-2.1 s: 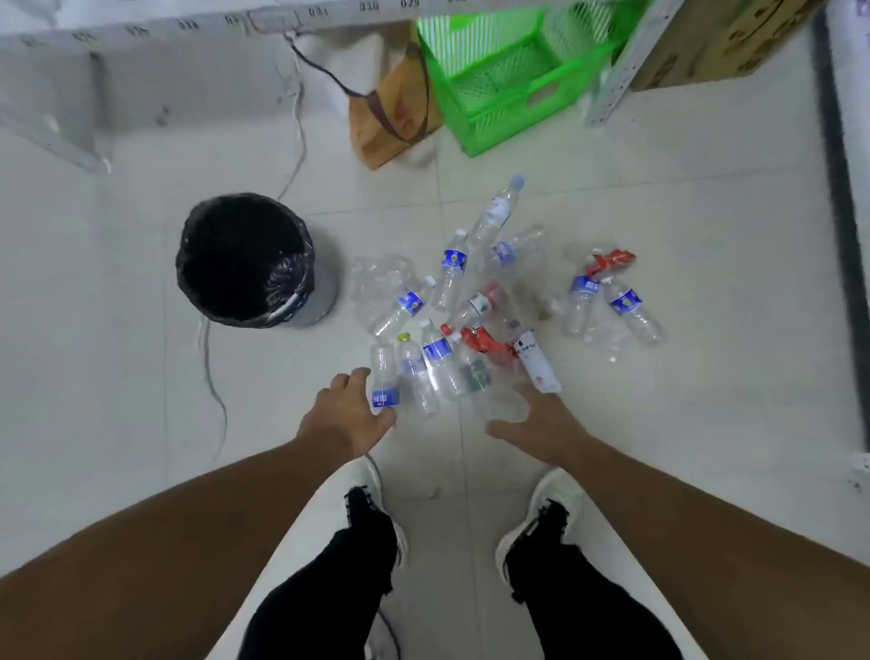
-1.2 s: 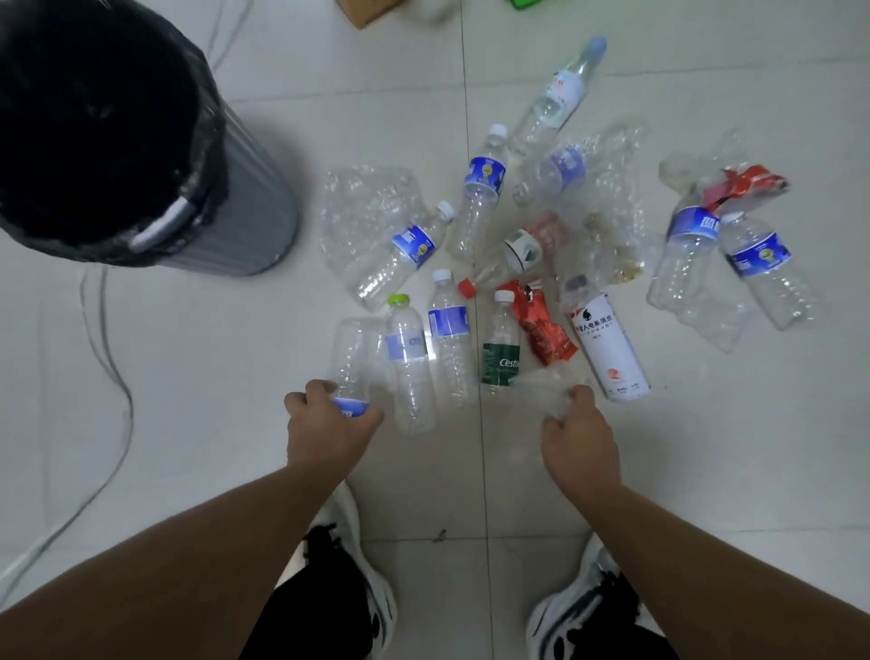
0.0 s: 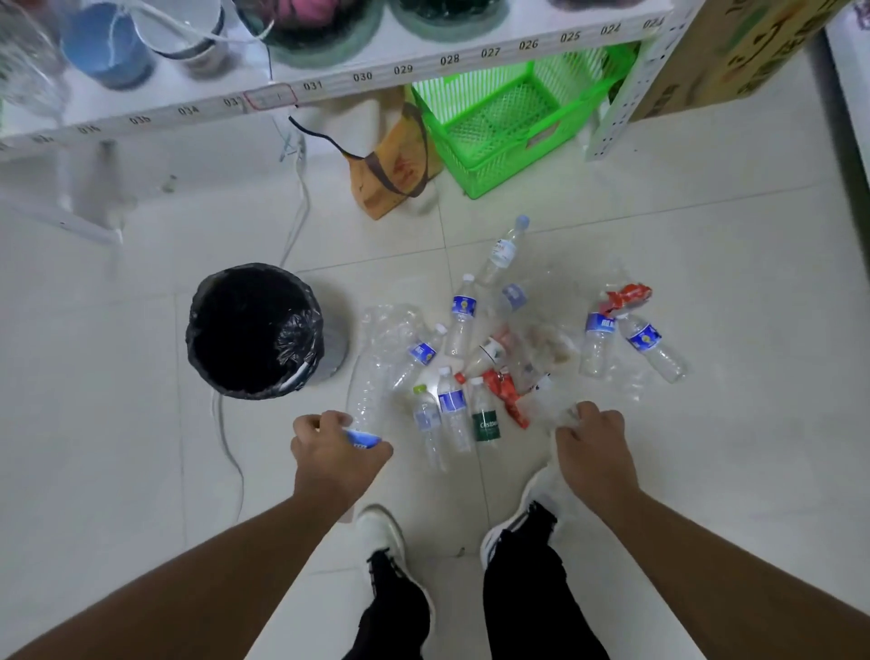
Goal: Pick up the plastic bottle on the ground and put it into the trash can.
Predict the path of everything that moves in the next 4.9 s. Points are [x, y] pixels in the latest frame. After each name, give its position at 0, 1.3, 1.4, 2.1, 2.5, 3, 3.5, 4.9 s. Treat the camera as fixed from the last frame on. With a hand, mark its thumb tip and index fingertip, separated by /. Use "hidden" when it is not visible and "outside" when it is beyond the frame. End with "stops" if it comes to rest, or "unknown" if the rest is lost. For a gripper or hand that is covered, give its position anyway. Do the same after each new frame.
clear bottle with blue label: [366, 404] [414, 334] [413, 335] [383, 328] [394, 361] [405, 371] [417, 369] [222, 323]
clear plastic bag: [555, 404] [485, 353] [483, 356] [508, 365] [551, 390] [506, 409] [484, 404] [386, 339]
crumpled clear plastic wrap: [391, 331] [391, 331] [394, 324] [359, 326] [368, 352] [396, 361] [394, 347] [291, 343]
clear bottle with green label: [484, 416] [484, 416] [484, 416] [484, 416] [484, 416] [484, 416] [481, 410] [358, 353]
left hand: [384, 442]/[351, 421] [419, 354]/[401, 342] [421, 355]/[403, 343] [390, 364]/[366, 341] [404, 403]/[382, 373] [403, 404]/[390, 377] [418, 391]/[405, 367] [239, 367]/[209, 341]
right hand: [573, 435]/[573, 419] [487, 361]/[493, 368] [485, 362]/[492, 368] [516, 396]/[513, 384] [564, 412]/[573, 408] [509, 424]/[514, 427] [474, 425]/[501, 407] [339, 381]/[372, 363]

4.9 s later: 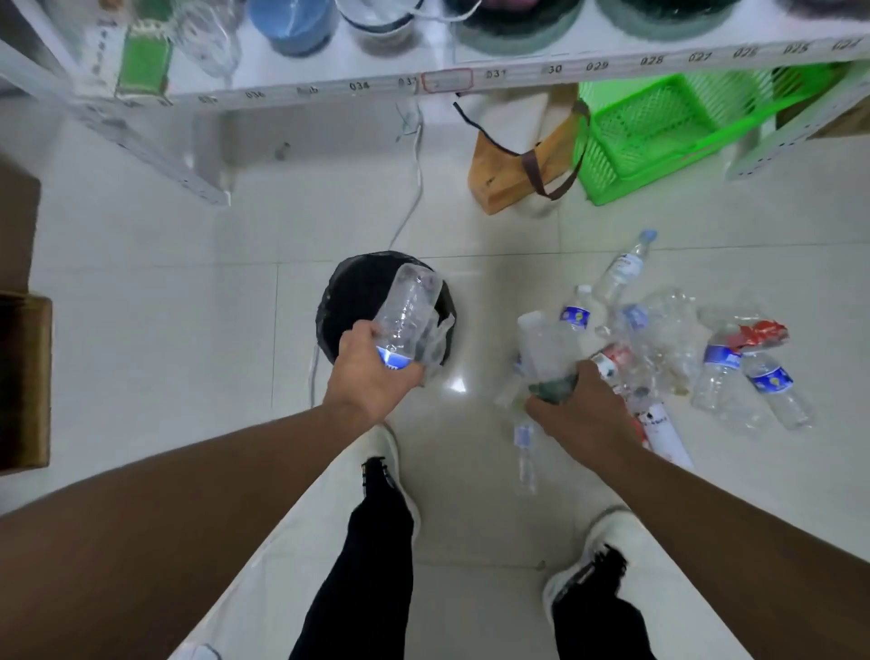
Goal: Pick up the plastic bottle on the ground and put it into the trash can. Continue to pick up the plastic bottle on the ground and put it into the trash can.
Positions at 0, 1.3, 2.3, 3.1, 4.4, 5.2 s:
clear plastic bag: [548, 354] [400, 317] stops
blue-label bottle with white cap: [538, 366] [538, 366] [538, 366] [538, 366] [655, 373] [758, 410]
blue-label bottle with white cap: [517, 381] [517, 381] [517, 381] [517, 381] [675, 476] [788, 508]
left hand: [421, 370]/[386, 336] [345, 326]/[336, 308] [624, 462]/[590, 404] [546, 398]/[529, 362] [636, 415]/[618, 371] [745, 461]/[709, 412]
right hand: [527, 400]/[559, 384] [427, 344]/[478, 331] [745, 544]/[783, 520] [605, 476]/[638, 466] [737, 536]/[760, 530] outside

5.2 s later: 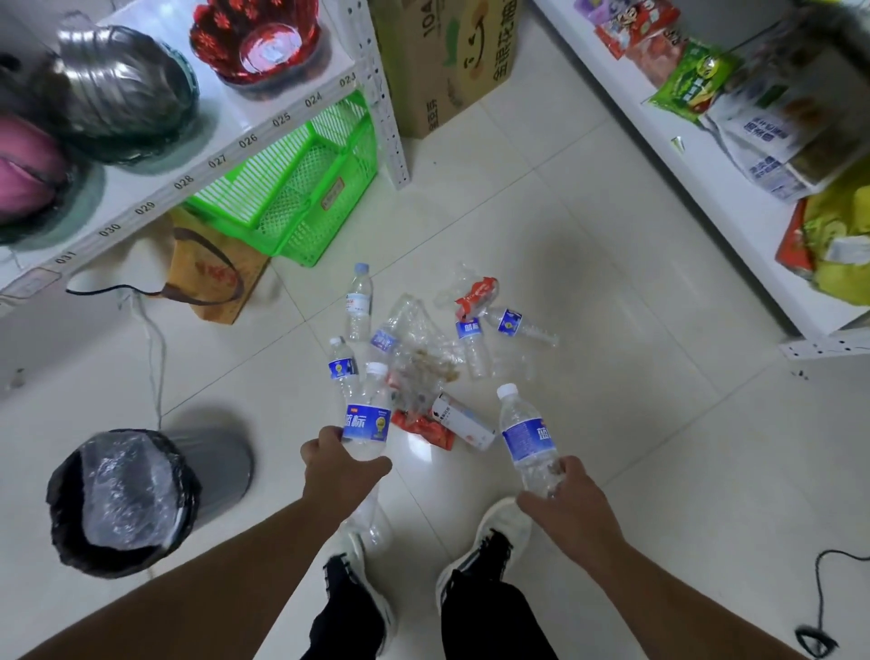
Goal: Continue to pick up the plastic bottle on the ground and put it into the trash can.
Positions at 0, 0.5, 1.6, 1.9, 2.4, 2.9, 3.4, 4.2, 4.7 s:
blue-label bottle with white cap: [367, 418] [378, 413] [418, 397] [362, 414] [296, 416] [310, 370] [295, 395] [212, 470] [144, 548]
blue-label bottle with white cap: [527, 440] [478, 414] [500, 365] [475, 363] [395, 363] [361, 365] [366, 355] [276, 408] [258, 473]
stained clear wrapper: [432, 365] [432, 365] [404, 365] [340, 380] [258, 389] [288, 357] [252, 374] [69, 487] outside
clear bubble wrap sheet: [417, 351] [417, 351] [417, 351] [417, 351] [417, 351] [420, 365] [417, 363] [352, 435] [340, 497]
left hand: [386, 462]/[349, 436] [374, 455]/[349, 421] [406, 420]/[396, 388] [357, 447]/[334, 412] [293, 448]/[266, 425] [316, 390]/[294, 380] [299, 414]/[274, 404] [178, 519]/[151, 503] [104, 613]/[64, 600]
right hand: [521, 499]/[548, 476] [470, 471]/[501, 449] [498, 405]/[521, 393] [471, 411]/[501, 396] [402, 411]/[426, 387] [371, 393]/[386, 371] [385, 392]/[401, 372] [290, 459]/[321, 427] [283, 534]/[309, 490]

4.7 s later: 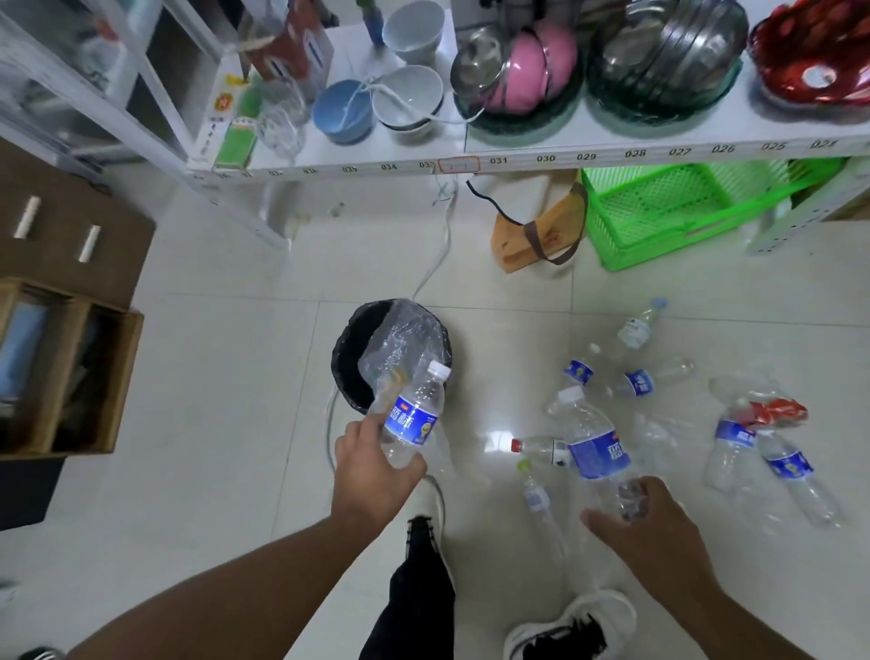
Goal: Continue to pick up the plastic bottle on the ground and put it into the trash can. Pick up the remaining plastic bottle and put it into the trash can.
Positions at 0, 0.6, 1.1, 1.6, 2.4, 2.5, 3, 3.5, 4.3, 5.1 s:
blue-label bottle with white cap: [415, 415] [412, 367] [373, 360] stops
blue-label bottle with white cap: [600, 453] [512, 440] [401, 359] [383, 384] hidden hidden hidden hidden hidden hidden
stained clear wrapper: [390, 386] [358, 329] [322, 323] [322, 323] hidden hidden hidden hidden hidden hidden
clear bubble wrap sheet: [598, 510] [538, 480] [446, 411] [406, 384] [412, 379] stops
red-label bottle with red cap: [546, 449] [546, 449] [546, 449] [546, 449] [546, 449] [546, 449] [546, 449] [574, 457] [550, 422] [537, 418]
clear bottle with green cap: [542, 509] [542, 509] [542, 509] [542, 509] [542, 509] [542, 509] [542, 509] [546, 505] [663, 544] [653, 519]
left hand: [419, 458]/[393, 422] [392, 378]/[368, 348] [311, 377]/[304, 355] [307, 393]/[303, 371] [451, 471]/[450, 434] [477, 488]/[472, 450] [553, 525]/[559, 484] [561, 473]/[576, 444] [543, 458]/[542, 419] [550, 452]/[538, 418]
right hand: [581, 517]/[619, 498] [488, 492]/[524, 486] [376, 399]/[410, 393] [360, 386]/[400, 376] [573, 585]/[617, 575] [596, 618]/[641, 606] [595, 632]/[629, 611] [547, 529]/[569, 516] [617, 573]/[654, 588] [638, 562]/[661, 559]

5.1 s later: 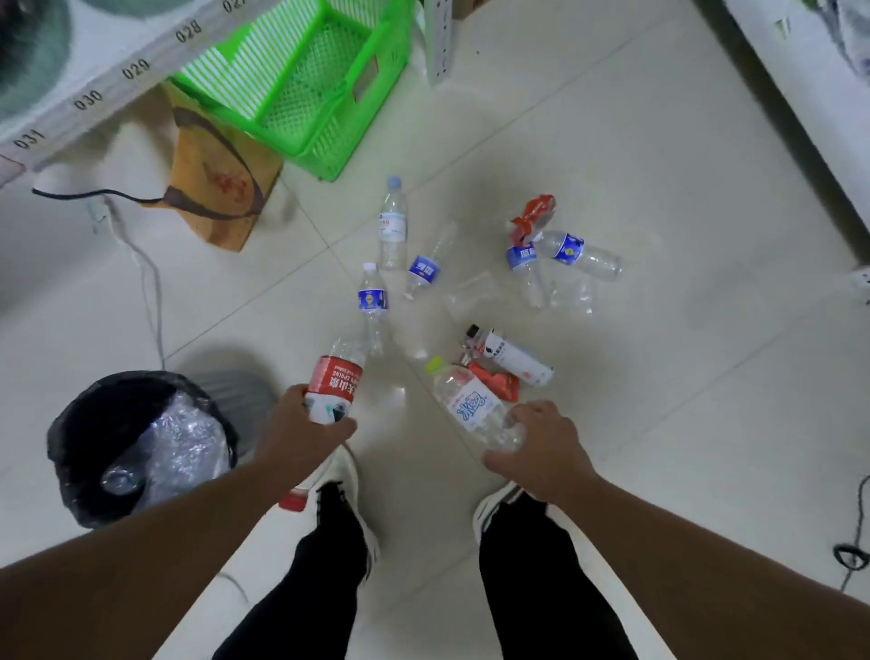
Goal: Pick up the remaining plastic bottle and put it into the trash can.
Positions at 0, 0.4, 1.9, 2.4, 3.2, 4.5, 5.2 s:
red-label bottle with red cap: [330, 392] [383, 326] [124, 467] [153, 448] stops
clear bottle with green cap: [474, 404] [446, 393] [270, 410] [146, 437] [84, 463] stops
red snack wrapper: [495, 382] [471, 374] [347, 461] [238, 477] [174, 420] stops
left hand: [352, 422]/[322, 397] [397, 354]/[375, 327] [92, 516]/[46, 512] [15, 524]/[20, 515] [32, 534]/[30, 519] [362, 348]/[333, 329] [393, 317]/[360, 296]
right hand: [483, 457]/[504, 430] [455, 415]/[462, 384] [227, 516]/[261, 495] [72, 522]/[121, 493] [175, 466]/[186, 468] [523, 390]/[543, 366] [482, 354]/[510, 324]

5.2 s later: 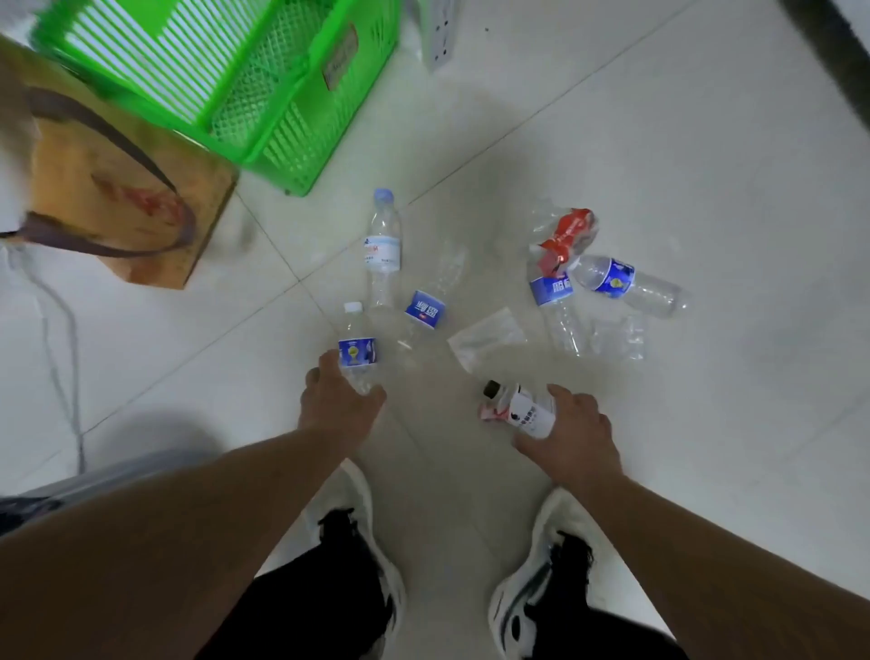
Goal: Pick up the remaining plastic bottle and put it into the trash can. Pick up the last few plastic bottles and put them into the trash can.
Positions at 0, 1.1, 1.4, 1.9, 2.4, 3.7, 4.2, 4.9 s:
blue-label bottle with white cap: [357, 354] [144, 488] outside outside outside outside outside hidden
white bottle with black cap: [527, 412] [548, 410] [438, 481] [196, 589] outside outside outside hidden
left hand: [385, 387]/[339, 354] [147, 616]/[58, 595] outside outside outside [253, 615]/[216, 529] [569, 446]/[503, 376] [512, 389]/[481, 335]
right hand: [513, 440]/[548, 392] [466, 538]/[537, 424] outside/[338, 545] outside outside [574, 567]/[594, 462] outside [679, 426]/[697, 368]

